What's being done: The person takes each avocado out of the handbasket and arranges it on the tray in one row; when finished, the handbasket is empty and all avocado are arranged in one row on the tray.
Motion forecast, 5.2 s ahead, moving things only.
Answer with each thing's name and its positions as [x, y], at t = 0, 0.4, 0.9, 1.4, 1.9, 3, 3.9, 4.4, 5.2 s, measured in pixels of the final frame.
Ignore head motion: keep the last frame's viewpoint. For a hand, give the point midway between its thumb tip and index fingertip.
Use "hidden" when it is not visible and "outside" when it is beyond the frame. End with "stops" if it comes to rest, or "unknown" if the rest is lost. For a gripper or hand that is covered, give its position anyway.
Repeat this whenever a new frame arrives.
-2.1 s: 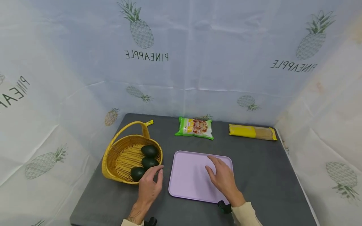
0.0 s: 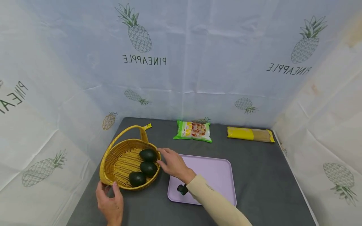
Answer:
dark green avocado: [148, 155] [148, 155] [148, 155] [148, 155] [148, 155] [142, 156] [141, 156] [138, 153] [142, 150]
right hand: [155, 157] [148, 156] [144, 157] [144, 159] [143, 159] [140, 161] [136, 159] [134, 155] [139, 152]

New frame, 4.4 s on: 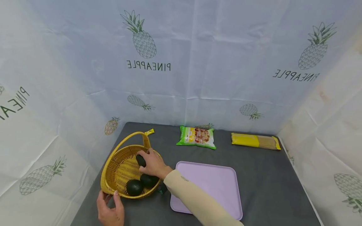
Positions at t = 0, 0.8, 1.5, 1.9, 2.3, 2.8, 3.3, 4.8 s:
dark green avocado: [141, 161] [146, 158] [170, 152] [179, 158] [181, 163] [182, 170] [181, 174] [180, 179]
right hand: [137, 162] [141, 158] [167, 152] [176, 157] [179, 163] [180, 170] [180, 175] [178, 177]

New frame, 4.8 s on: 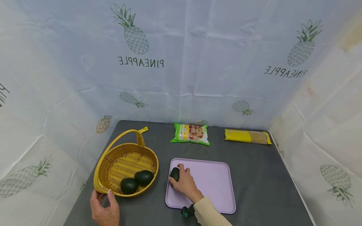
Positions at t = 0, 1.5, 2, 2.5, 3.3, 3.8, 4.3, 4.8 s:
right hand: [173, 174] [173, 174] [174, 170] [169, 160] [147, 162] [138, 169] [136, 174] [137, 177]

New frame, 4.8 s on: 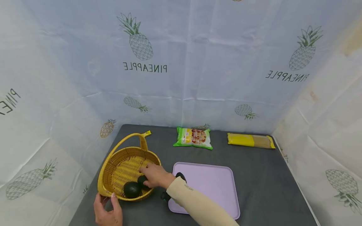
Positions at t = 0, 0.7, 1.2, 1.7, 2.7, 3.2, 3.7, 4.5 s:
dark green avocado: [143, 181] [142, 183] [141, 182] [140, 180] [142, 175] [149, 169] [161, 163] [186, 159]
right hand: [140, 180] [138, 187] [138, 186] [136, 183] [137, 177] [143, 170] [156, 163] [181, 159]

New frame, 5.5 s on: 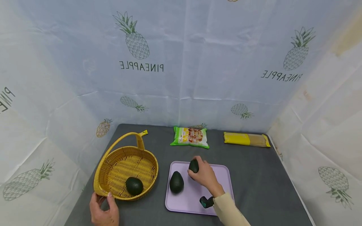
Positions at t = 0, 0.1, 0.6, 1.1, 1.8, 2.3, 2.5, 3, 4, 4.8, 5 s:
dark green avocado: [194, 166] [194, 168] [195, 175] [195, 179] [195, 182] [195, 183] stops
right hand: [191, 167] [191, 169] [193, 175] [193, 179] [192, 182] [192, 180] [193, 180] [193, 171] [158, 167] [132, 181] [130, 186]

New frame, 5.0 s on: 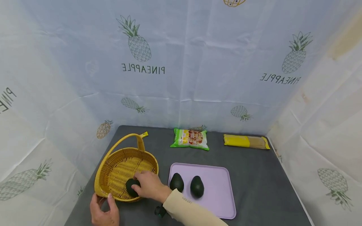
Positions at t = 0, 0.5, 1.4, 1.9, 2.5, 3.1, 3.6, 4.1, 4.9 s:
dark green avocado: [133, 187] [131, 187] [130, 186] [131, 185] [132, 180] [136, 177] [140, 175] [158, 171] [189, 166]
right hand: [130, 186] [127, 189] [126, 191] [128, 189] [127, 183] [130, 180] [134, 179] [152, 172] [186, 165]

